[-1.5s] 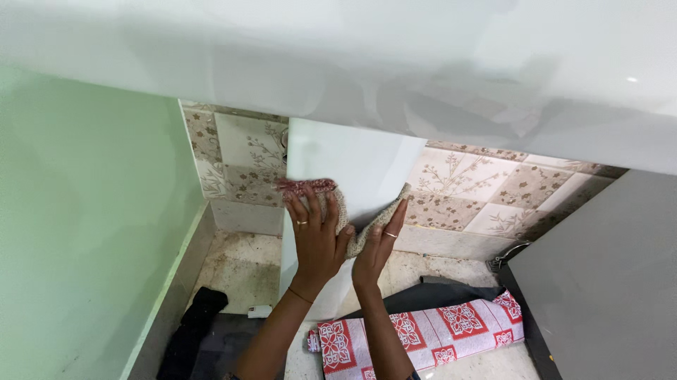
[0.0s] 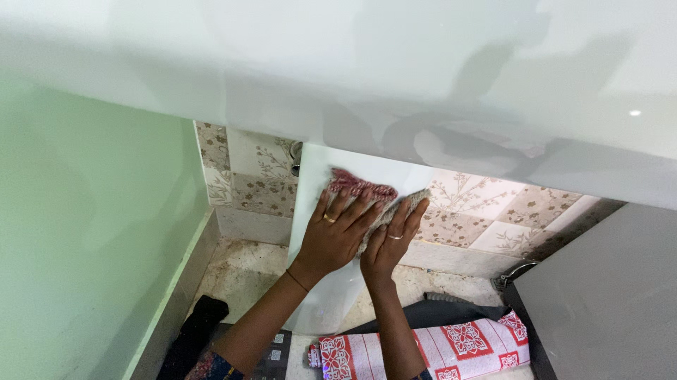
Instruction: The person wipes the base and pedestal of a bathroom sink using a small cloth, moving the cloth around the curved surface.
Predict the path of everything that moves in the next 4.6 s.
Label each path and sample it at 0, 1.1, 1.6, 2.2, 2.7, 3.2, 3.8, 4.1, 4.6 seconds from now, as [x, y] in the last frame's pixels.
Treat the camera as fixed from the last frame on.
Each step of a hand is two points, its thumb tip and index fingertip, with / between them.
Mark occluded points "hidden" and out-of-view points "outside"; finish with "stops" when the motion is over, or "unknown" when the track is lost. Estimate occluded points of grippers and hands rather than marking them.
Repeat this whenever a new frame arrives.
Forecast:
beige woven cloth with red fringe: [381, 208] [345, 250] [340, 272] [329, 289] [331, 264] [318, 303] [327, 304] [351, 264] [343, 263]
left hand: [366, 227]/[379, 203] [341, 249]/[291, 221] [360, 293]/[322, 261] [337, 291]/[302, 272] [304, 245]/[279, 225] [293, 288]/[274, 274] [305, 291]/[282, 275] [343, 258]/[319, 230] [351, 278]/[329, 246]
right hand: [385, 223]/[408, 200] [400, 223]/[401, 203] [377, 237]/[366, 230] [362, 283]/[356, 271] [382, 249]/[385, 230] [360, 285]/[358, 272] [365, 275]/[362, 264] [397, 234]/[395, 216] [382, 228]/[378, 215]

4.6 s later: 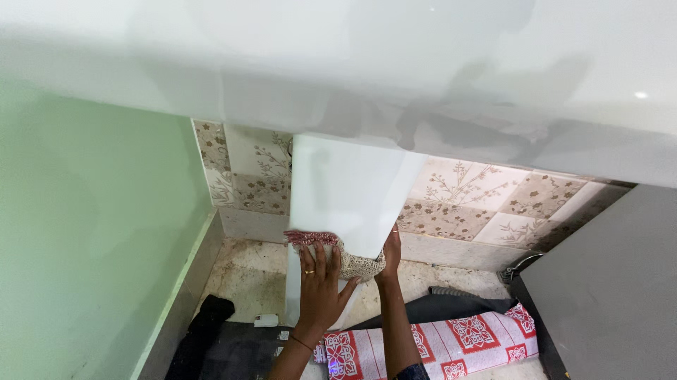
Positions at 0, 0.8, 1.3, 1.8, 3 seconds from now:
beige woven cloth with red fringe: [348, 263] [347, 249] [345, 263] [377, 178] [331, 281]
left hand: [356, 279]/[333, 246] [348, 245]/[295, 212] [339, 260]/[290, 233] [363, 159]/[319, 123] [320, 274]/[284, 250]
right hand: [387, 228]/[384, 214] [402, 238]/[414, 217] [363, 261]/[401, 243] [427, 162]/[447, 138] [354, 280]/[380, 261]

